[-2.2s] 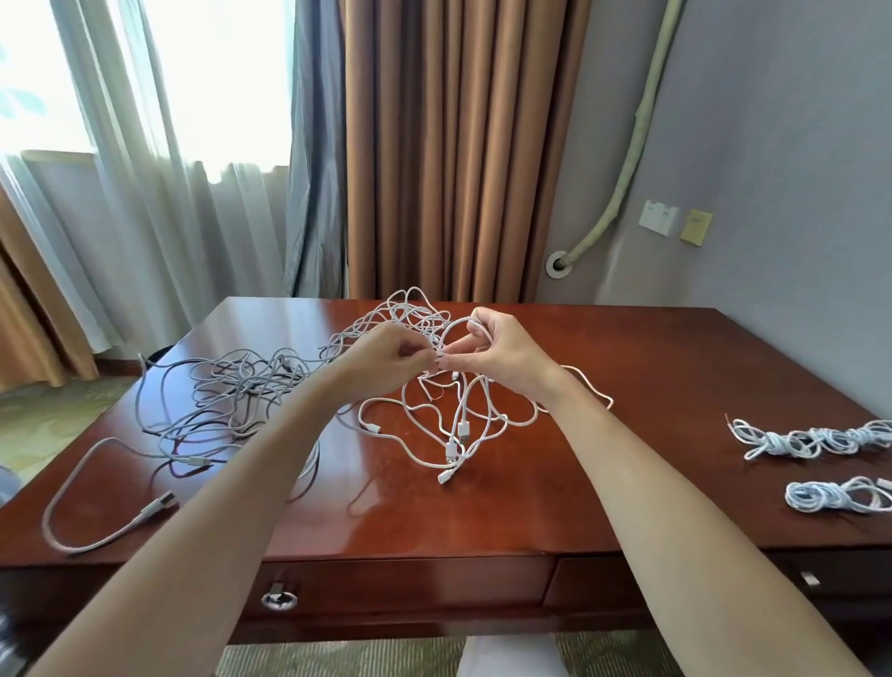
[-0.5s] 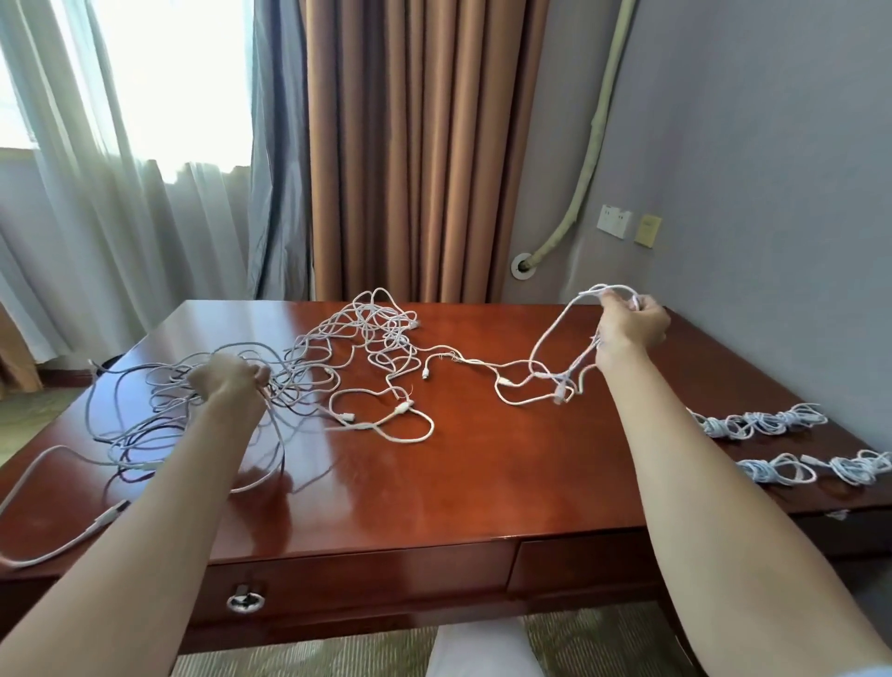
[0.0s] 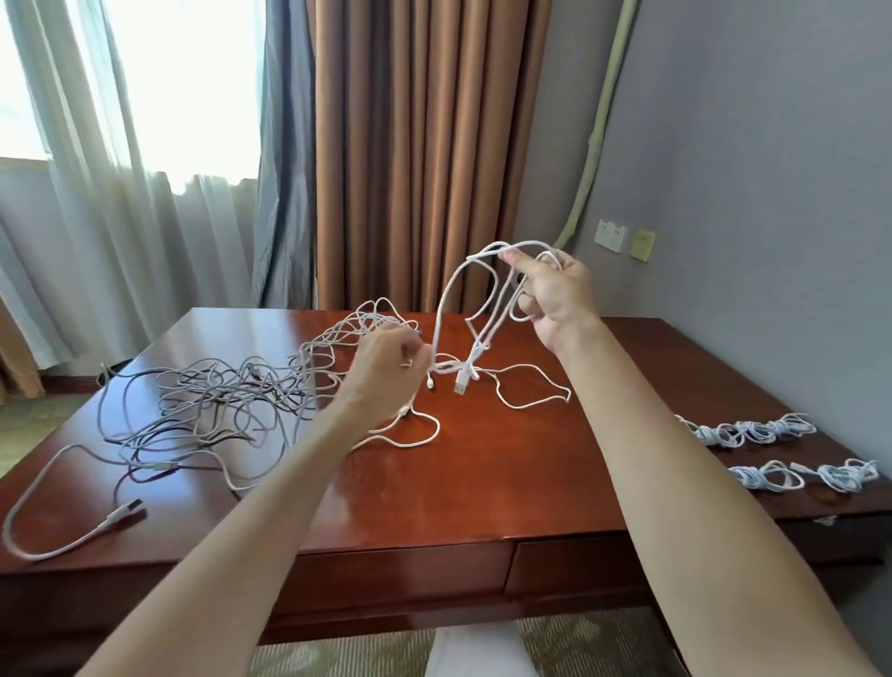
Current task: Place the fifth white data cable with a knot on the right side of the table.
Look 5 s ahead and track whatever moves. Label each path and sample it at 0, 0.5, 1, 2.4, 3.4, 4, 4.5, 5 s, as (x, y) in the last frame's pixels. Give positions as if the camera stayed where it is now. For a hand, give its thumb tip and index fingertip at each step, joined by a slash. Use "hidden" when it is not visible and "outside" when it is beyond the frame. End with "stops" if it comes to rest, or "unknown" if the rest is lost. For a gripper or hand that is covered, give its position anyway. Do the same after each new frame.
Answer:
white USB data cable: (484, 300) (467, 283) (459, 351) (412, 434) (444, 559) (479, 600) (479, 595) (464, 594)
left hand: (422, 346)/(422, 365) (443, 347)/(436, 323) (387, 311)/(400, 321) (455, 397)/(446, 393) (415, 421)/(420, 428) (443, 468)/(418, 524) (430, 448)/(417, 504) (420, 424)/(405, 476)
right hand: (503, 255)/(551, 267) (462, 251)/(487, 250) (529, 337)/(549, 345) (455, 375)/(437, 379) (415, 455)/(389, 434) (425, 476)/(438, 525) (432, 442)/(448, 504) (419, 439)/(434, 500)

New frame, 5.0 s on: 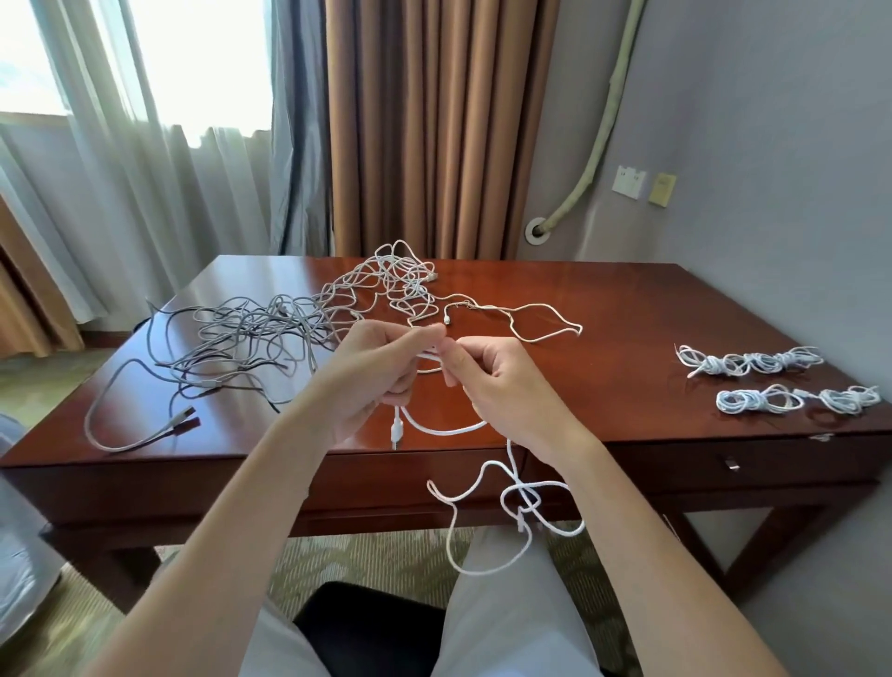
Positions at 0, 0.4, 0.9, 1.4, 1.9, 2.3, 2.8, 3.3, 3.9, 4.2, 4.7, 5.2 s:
white USB data cable: (481, 461) (430, 415) (417, 419) (415, 413) (434, 439) (447, 440) (438, 403) (429, 409) (426, 420) (423, 406) (380, 368) (427, 395)
left hand: (441, 324)/(429, 367) (380, 314)/(344, 337) (384, 329)/(377, 348) (383, 337)/(350, 385) (442, 328)/(395, 388) (448, 337)/(439, 395) (391, 327)/(376, 374) (410, 315)/(372, 359) (420, 336)/(414, 399) (418, 303)/(371, 344) (339, 295)/(305, 323) (411, 296)/(403, 338)
right hand: (441, 334)/(454, 387) (402, 428)/(424, 396) (400, 389)/(392, 376) (414, 380)/(401, 414) (429, 373)/(411, 398) (426, 397)/(404, 321) (427, 335)/(402, 364) (428, 341)/(416, 382) (434, 336)/(453, 380) (427, 351)/(434, 388) (521, 345)/(502, 348) (448, 317)/(412, 363)

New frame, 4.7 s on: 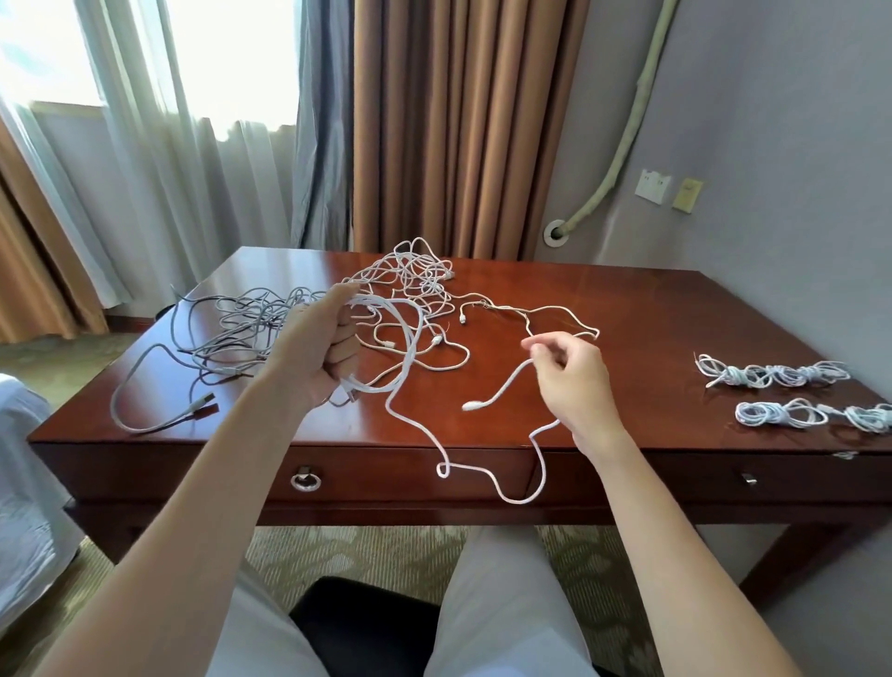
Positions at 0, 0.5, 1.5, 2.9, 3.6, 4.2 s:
white USB data cable: (397, 363) (444, 392) (436, 383) (442, 367) (438, 401) (442, 415)
left hand: (360, 290)/(326, 316) (431, 293)/(422, 335) (414, 310)/(388, 322) (408, 327)/(386, 374) (432, 339)/(405, 428) (452, 342)/(440, 389)
right hand: (539, 347)/(519, 349) (468, 316)/(430, 359) (456, 332)/(445, 373) (449, 344)/(456, 341) (461, 384)/(485, 377) (436, 408)/(435, 416)

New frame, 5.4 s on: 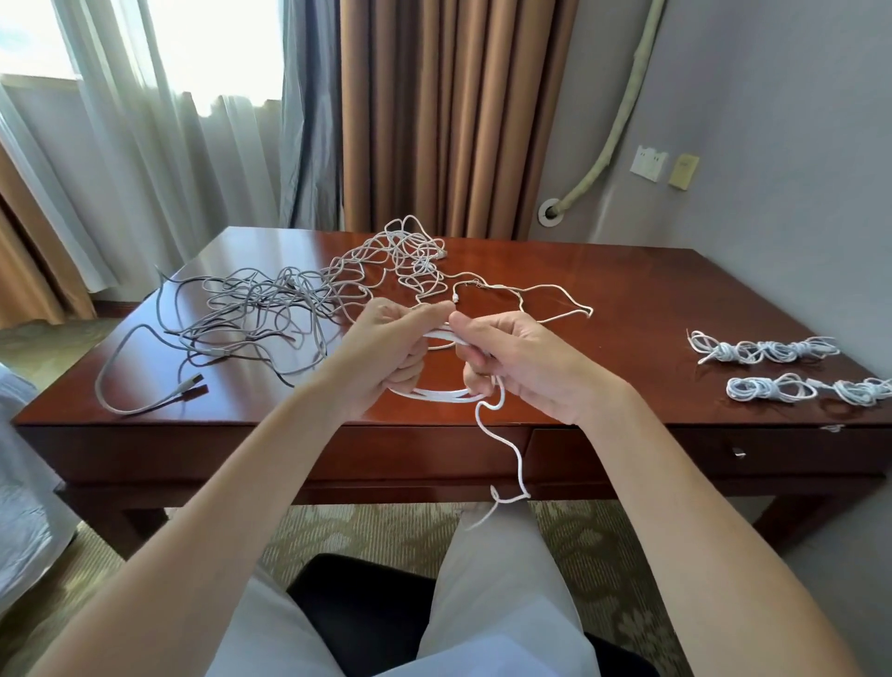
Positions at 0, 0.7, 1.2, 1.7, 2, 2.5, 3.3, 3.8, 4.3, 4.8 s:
white USB data cable: (446, 377) (452, 390) (434, 357) (433, 363) (444, 372) (434, 378) (431, 377) (447, 335) (452, 391) (441, 381)
left hand: (451, 305)/(408, 348) (441, 293)/(407, 353) (396, 304)/(362, 350) (427, 292)/(399, 353) (443, 308)/(398, 350) (433, 324)/(386, 354) (425, 310)/(394, 354) (413, 309)/(396, 345) (462, 297)/(462, 365) (449, 316)/(426, 365)
right hand: (451, 319)/(477, 365) (431, 309)/(467, 354) (455, 310)/(468, 362) (450, 322)/(491, 357) (436, 302)/(451, 391) (406, 395)/(413, 428) (428, 371)/(452, 410) (458, 321)/(445, 360) (462, 364)/(490, 381) (462, 372)/(444, 376)

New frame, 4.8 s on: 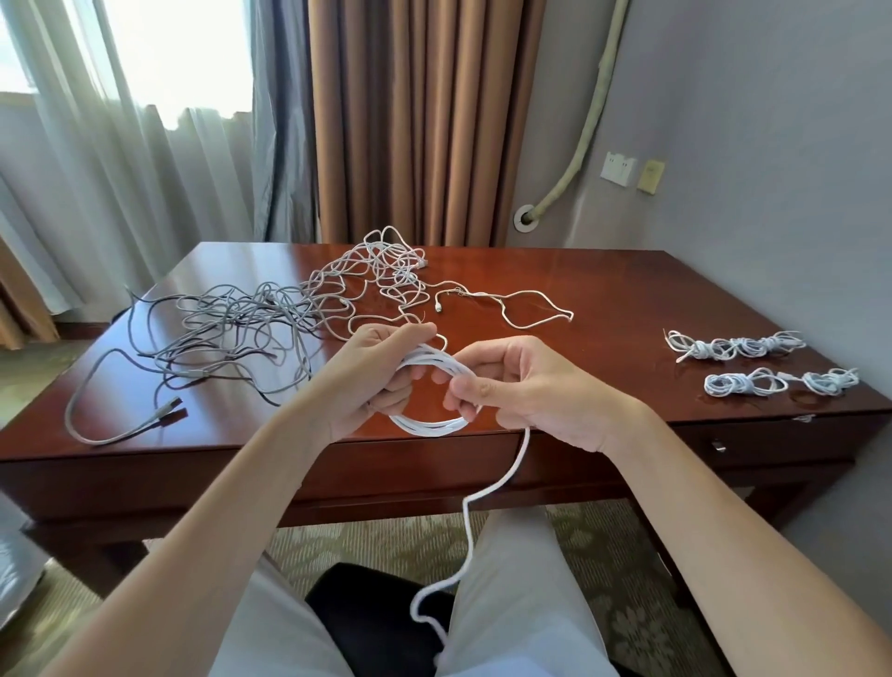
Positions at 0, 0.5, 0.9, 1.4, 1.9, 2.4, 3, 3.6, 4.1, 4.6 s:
white USB data cable: (432, 394) (426, 406) (431, 422) (440, 424) (444, 445) (438, 444) (409, 387) (419, 392) (426, 375) (423, 391)
left hand: (437, 328)/(416, 378) (436, 353)/(415, 402) (444, 336)/(413, 422) (459, 333)/(436, 403) (435, 388)/(437, 448) (431, 371)/(390, 436) (393, 328)/(393, 406) (402, 345)/(375, 396) (389, 321)/(397, 408) (391, 338)/(380, 400)
right hand: (453, 384)/(435, 388) (445, 365)/(446, 412) (444, 394)/(482, 434) (433, 379)/(458, 417) (428, 396)/(448, 438) (420, 396)/(428, 441) (446, 380)/(437, 401) (396, 416)/(413, 427) (428, 395)/(407, 398) (393, 433)/(403, 441)

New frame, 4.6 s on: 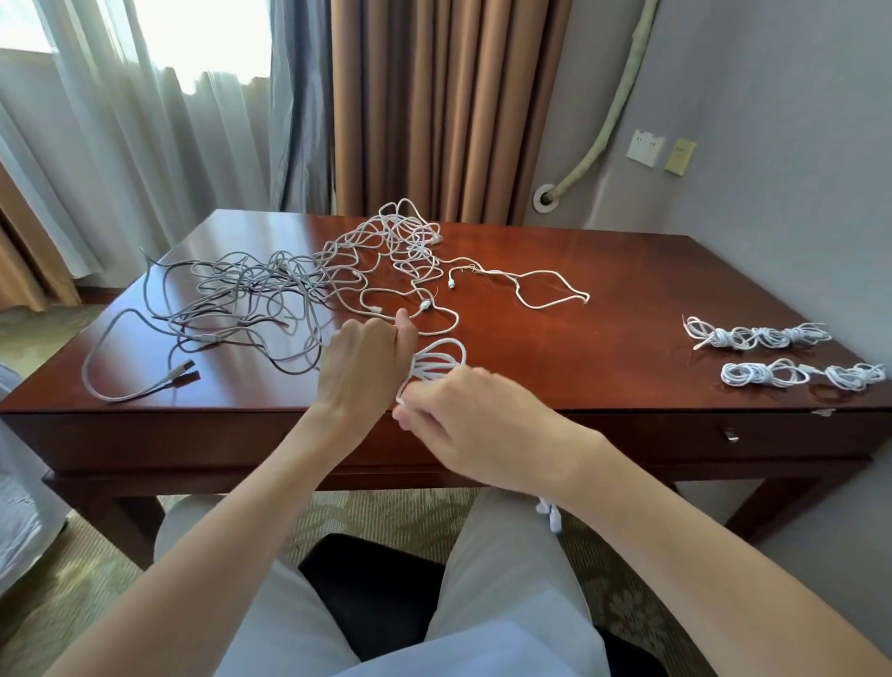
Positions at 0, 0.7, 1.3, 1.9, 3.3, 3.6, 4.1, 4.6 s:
white USB data cable: (432, 363) (428, 338) (443, 373) (441, 397) (457, 389) (428, 341) (424, 313) (416, 388)
left hand: (402, 309)/(389, 370) (373, 274)/(376, 362) (411, 307)/(420, 394) (427, 328)/(393, 389) (418, 321)/(415, 407) (378, 288)/(396, 373) (420, 303)/(397, 355) (426, 389)/(441, 410)
right hand: (400, 403)/(410, 412) (410, 393)/(401, 409) (444, 362)/(429, 378) (420, 362)/(425, 366) (440, 368)/(446, 379) (439, 353)/(419, 366) (429, 354)/(428, 366) (404, 392)/(407, 400)

